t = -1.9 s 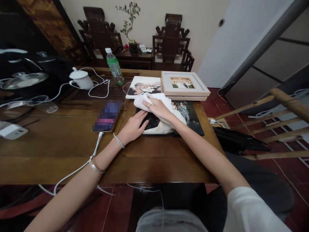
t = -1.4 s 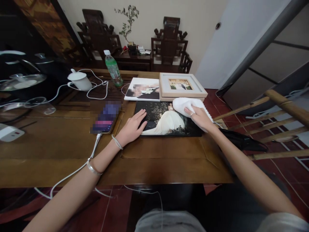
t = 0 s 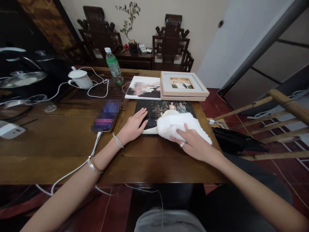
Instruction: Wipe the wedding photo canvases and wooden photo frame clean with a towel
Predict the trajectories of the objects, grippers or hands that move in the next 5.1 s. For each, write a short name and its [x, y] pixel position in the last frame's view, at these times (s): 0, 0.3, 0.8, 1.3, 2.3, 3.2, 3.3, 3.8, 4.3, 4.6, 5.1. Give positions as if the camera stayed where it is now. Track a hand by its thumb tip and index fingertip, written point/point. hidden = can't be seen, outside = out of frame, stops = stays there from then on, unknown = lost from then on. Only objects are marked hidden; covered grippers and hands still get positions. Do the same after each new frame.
white folded towel: [182, 127] [169, 104] [173, 131] [167, 106] hidden [195, 119] [197, 128] [188, 106] [195, 132] [189, 115] [186, 124]
right hand: [175, 138]/[173, 142] [157, 105]/[156, 109] [166, 143]/[159, 145] [157, 115]/[152, 113] unknown

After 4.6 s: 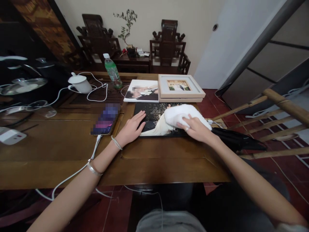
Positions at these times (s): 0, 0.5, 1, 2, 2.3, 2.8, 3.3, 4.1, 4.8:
white folded towel: [186, 116] [184, 125] [172, 110] [171, 109] [157, 118] [180, 122] [152, 104] [186, 125] [161, 118]
left hand: [146, 123]/[148, 115] [145, 123]/[148, 115] [145, 123]/[147, 115] [145, 121]/[148, 113] [139, 115]/[142, 105] [146, 123]/[147, 114] [146, 122]/[148, 114] [146, 123]/[147, 114] [143, 117]/[145, 108]
right hand: [181, 125]/[180, 129] [181, 138]/[175, 139] [164, 117]/[162, 120] [161, 116]/[157, 115] [149, 133]/[143, 131] [177, 133]/[174, 136] [141, 104]/[140, 106] [182, 138]/[176, 139] [153, 131]/[147, 131]

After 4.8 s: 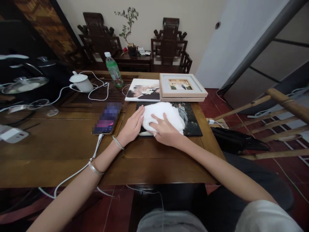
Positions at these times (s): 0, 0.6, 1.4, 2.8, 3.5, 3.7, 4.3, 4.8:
white folded towel: [163, 117] [183, 111] [196, 111] [180, 90] [210, 124] [234, 109] [196, 122] [191, 122]
dark wedding photo canvas with white back and stand: [167, 119] [167, 119] [167, 119] [157, 86] [178, 110] [170, 116] [167, 123] [166, 122]
left hand: [144, 117]/[147, 108] [147, 122]/[148, 113] [147, 122]/[147, 113] [138, 111]/[139, 106] [143, 114]/[147, 113] [137, 112]/[142, 112] [141, 115]/[143, 117] [148, 123]/[144, 117]
right hand: [154, 131]/[148, 130] [171, 113]/[170, 117] [187, 112]/[186, 116] [171, 116]/[169, 113] [228, 102]/[212, 100] [245, 103]/[241, 100] [201, 137]/[191, 141] [192, 138]/[182, 138]

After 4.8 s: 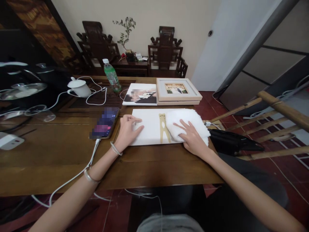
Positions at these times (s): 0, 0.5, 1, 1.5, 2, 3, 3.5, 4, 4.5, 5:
white folded towel: [186, 124] [188, 131] [181, 113] [191, 134] [183, 115] [186, 125] [184, 120] [169, 132] [166, 116] [168, 139]
right hand: [188, 140]/[178, 140] [191, 148]/[179, 148] [182, 125]/[171, 122] [196, 152]/[184, 153] [181, 128]/[174, 127] [185, 140]/[176, 139] [180, 130]/[173, 127] [165, 150]/[155, 148] [163, 129]/[154, 126] [161, 158]/[154, 156]

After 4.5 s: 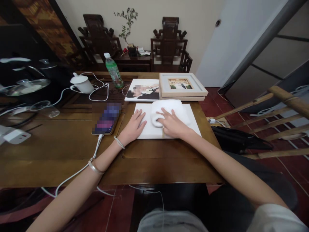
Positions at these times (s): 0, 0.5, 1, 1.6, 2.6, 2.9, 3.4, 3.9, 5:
white folded towel: [170, 113] [172, 136] [164, 112] [164, 115] [152, 105] [166, 103] [200, 130] [186, 105] [185, 108]
right hand: [166, 126]/[156, 122] [164, 156]/[157, 153] [153, 123]/[149, 121] [158, 128]/[150, 125] [144, 110]/[140, 109] [159, 106]/[156, 106] [206, 145]/[196, 146] [187, 111]/[184, 112] [184, 120]/[175, 118]

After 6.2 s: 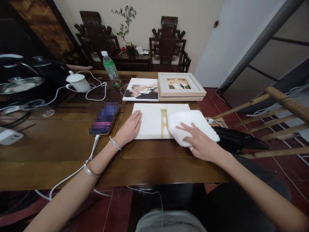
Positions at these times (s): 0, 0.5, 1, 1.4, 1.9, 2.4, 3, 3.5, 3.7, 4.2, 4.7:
white folded towel: [191, 127] [187, 111] [192, 127] [185, 117] [172, 128] [167, 108] [170, 136] [163, 107] [161, 121] [162, 113] [152, 126]
left hand: [142, 121]/[144, 114] [141, 121]/[143, 114] [141, 121]/[144, 114] [141, 121]/[143, 114] [141, 121]/[144, 114] [141, 121]/[144, 114] [141, 121]/[144, 114] [141, 121]/[144, 113] [141, 121]/[143, 113] [142, 121]/[144, 113] [131, 109]/[137, 106]
right hand: [194, 147]/[182, 145] [189, 121]/[184, 122] [198, 142]/[188, 142] [192, 124]/[186, 126] [172, 147]/[159, 144] [166, 120]/[157, 117] [163, 157]/[154, 152] [155, 118]/[149, 113] [152, 135]/[147, 132] [159, 126]/[152, 122] [148, 143]/[141, 144]

